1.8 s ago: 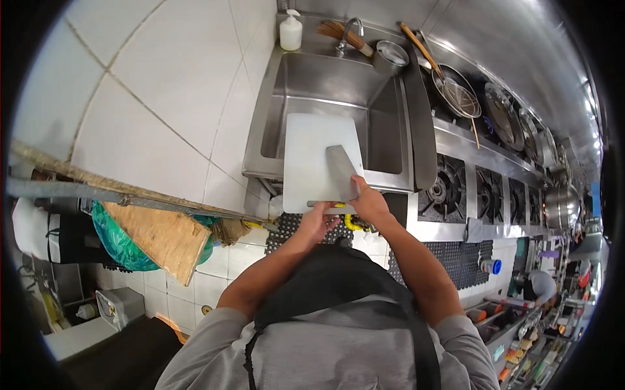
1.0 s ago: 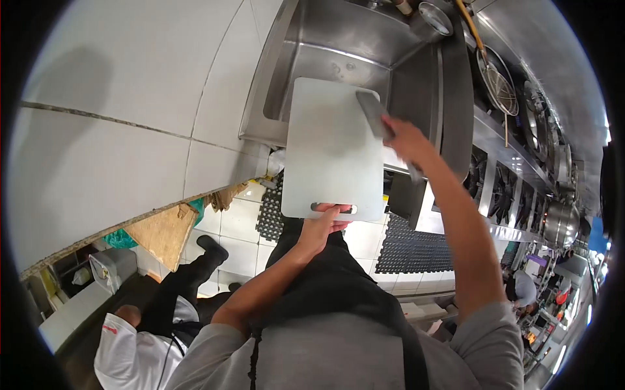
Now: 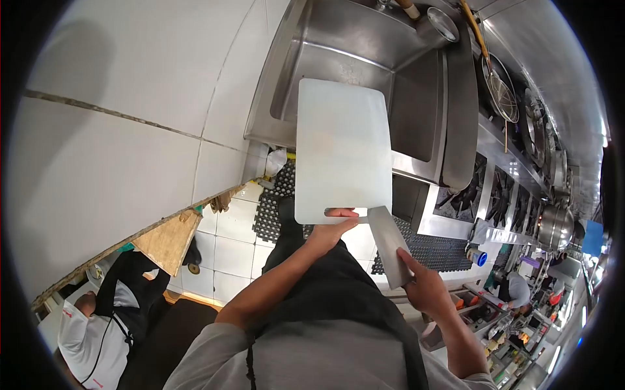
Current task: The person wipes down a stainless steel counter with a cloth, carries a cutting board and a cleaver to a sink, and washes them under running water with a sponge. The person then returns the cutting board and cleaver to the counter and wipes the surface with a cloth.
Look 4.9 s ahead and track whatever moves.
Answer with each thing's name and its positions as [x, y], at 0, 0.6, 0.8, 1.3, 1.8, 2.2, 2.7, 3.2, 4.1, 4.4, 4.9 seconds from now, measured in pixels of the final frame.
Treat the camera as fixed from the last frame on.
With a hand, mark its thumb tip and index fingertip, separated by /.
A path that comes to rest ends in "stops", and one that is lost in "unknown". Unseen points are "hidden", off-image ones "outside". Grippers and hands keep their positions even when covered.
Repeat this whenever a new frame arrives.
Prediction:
white cutting board with handle slot: [344, 151] [348, 148] [347, 148] [350, 147] [350, 151] [351, 145] [353, 145] [354, 151] [355, 150] stops
steel cleaver: [392, 250] [391, 194] [389, 230] [386, 160] [364, 99] [375, 229] [362, 136] [342, 100] [341, 118] [343, 233] [340, 134]
left hand: [354, 222]/[355, 219] [361, 216]/[361, 212] [362, 217]/[361, 212] [364, 213]/[363, 209] [364, 213]/[365, 209] [363, 211]/[365, 208] [368, 213]/[367, 207] [371, 212]/[371, 205] stops
right hand: [410, 272]/[404, 244] [412, 223]/[406, 194] [408, 260]/[400, 230] [400, 193]/[397, 162] [374, 122]/[371, 99] [401, 254]/[388, 221] [377, 166]/[371, 134] [353, 120]/[348, 97] [353, 143]/[349, 112] [371, 265]/[359, 230] [356, 163]/[351, 129]

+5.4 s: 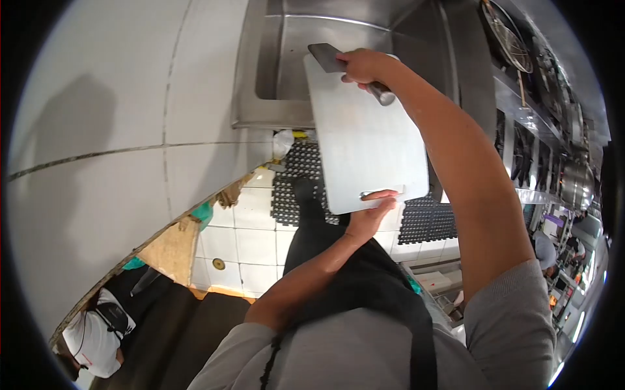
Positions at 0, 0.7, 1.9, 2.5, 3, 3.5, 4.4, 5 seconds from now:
white cutting board with handle slot: [367, 132] [372, 121] [373, 129] [367, 117] [371, 118] [372, 113] stops
steel cleaver: [331, 59] [434, 217] [455, 87] [389, 106] [400, 93] [438, 213] [436, 151] [437, 208]
left hand: [392, 203]/[393, 196] [393, 189]/[396, 187] [382, 193]/[393, 172] [366, 180]/[370, 173] [374, 182]/[376, 172] stops
right hand: [346, 80]/[339, 55] [453, 252]/[447, 219] [456, 126]/[460, 90] [402, 141]/[403, 107] [419, 119]/[409, 89] [459, 229]/[453, 202] [451, 176]/[450, 149] [457, 233]/[450, 207]

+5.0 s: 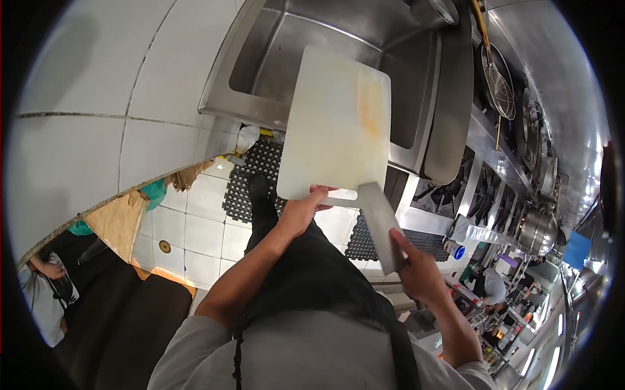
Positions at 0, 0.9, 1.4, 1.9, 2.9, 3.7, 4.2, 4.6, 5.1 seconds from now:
steel cleaver: [383, 230] [369, 212] [375, 129] [348, 74] [340, 139] [343, 155] [331, 62] [354, 223] [365, 95]
left hand: [324, 191]/[331, 183] [332, 200]/[333, 197] [334, 200]/[335, 196] [335, 203]/[335, 199] [339, 201]/[341, 193] [341, 201]/[342, 194] [341, 202]/[342, 196] [339, 199]/[340, 194] [345, 202]/[348, 196]
right hand: [400, 258]/[396, 231] [393, 245]/[383, 214] [387, 162]/[388, 128] [354, 98]/[355, 73] [360, 174]/[353, 134] [363, 196]/[356, 153] [343, 83]/[340, 59] [382, 252]/[370, 214] [376, 121]/[371, 92]

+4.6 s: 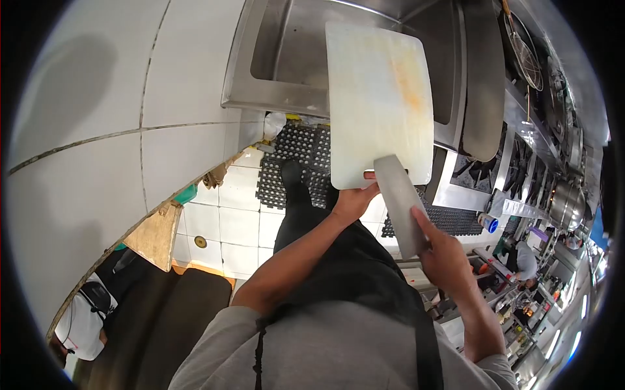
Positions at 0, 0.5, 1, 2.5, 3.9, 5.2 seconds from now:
steel cleaver: [402, 209] [398, 71] [400, 71] [426, 75] [430, 177] [410, 94]
right hand: [431, 238]/[418, 199] [414, 98]/[404, 68] [416, 98]/[407, 69] [441, 103]/[435, 76] [450, 206]/[442, 181] [425, 125]/[419, 91]

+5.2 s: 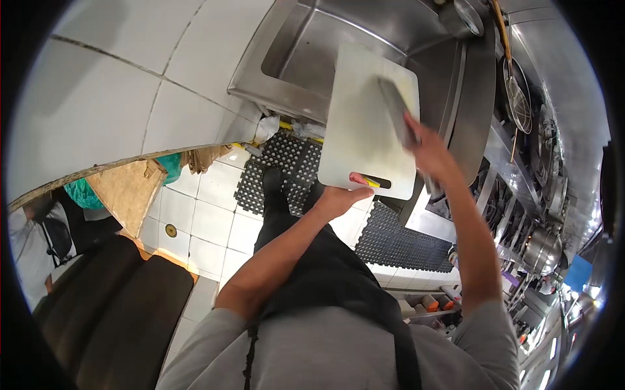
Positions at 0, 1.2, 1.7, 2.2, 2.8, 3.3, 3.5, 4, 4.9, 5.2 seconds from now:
white cutting board with handle slot: [371, 122] [371, 126] [333, 162] [327, 159] [351, 207] [400, 321] [403, 328] [421, 309] [377, 367] outside
steel cleaver: [399, 115] [398, 207] [410, 107] [408, 192] [356, 324] [291, 350] [314, 351] hidden hidden hidden
left hand: [370, 193]/[366, 186] [355, 191]/[349, 193] [277, 216]/[284, 198] [261, 201]/[271, 184] [288, 246]/[295, 239] [392, 325]/[397, 321] [401, 325]/[400, 324] [418, 306]/[418, 304] [384, 364]/[385, 359] [367, 389]/[369, 385]
right hand: [408, 144]/[408, 114] [409, 245]/[411, 212] [398, 128]/[416, 108] [388, 218]/[401, 189] [351, 330]/[358, 317] [283, 348]/[282, 352] [305, 353]/[303, 354] [293, 353]/[283, 354] [310, 345]/[300, 343] [296, 347]/[287, 346]

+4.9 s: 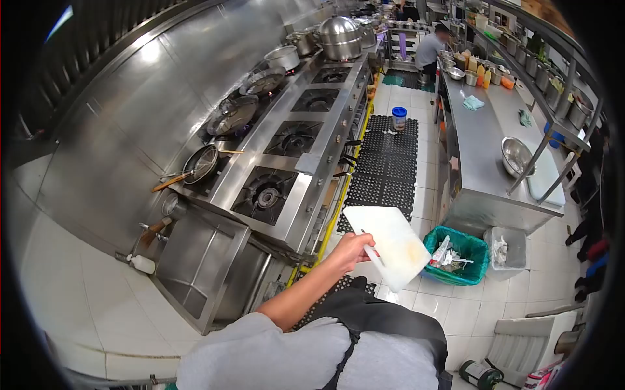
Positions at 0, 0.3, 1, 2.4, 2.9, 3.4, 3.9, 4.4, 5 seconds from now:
white cutting board with handle slot: [390, 244] [423, 260] [513, 249] [569, 262] [587, 203] [562, 169] [541, 176] [535, 177] [543, 173]
steel cleaver: hidden hidden hidden [522, 343] [564, 299] [579, 268] [577, 255] [583, 224] [560, 147]
left hand: [372, 242]/[375, 239] [407, 255]/[409, 250] [500, 239]/[501, 236] [565, 255]/[565, 255] [579, 211]/[578, 207] [564, 185]/[560, 184] [544, 203]/[540, 205] [540, 204]/[537, 206] [552, 195]/[550, 202]
right hand: [410, 309]/[408, 320] [418, 323]/[415, 333] [468, 329]/[464, 338] [514, 351]/[514, 355] [559, 313]/[560, 314] [577, 279]/[578, 281] [577, 265]/[577, 265] [585, 235]/[585, 234] [567, 158]/[561, 150]

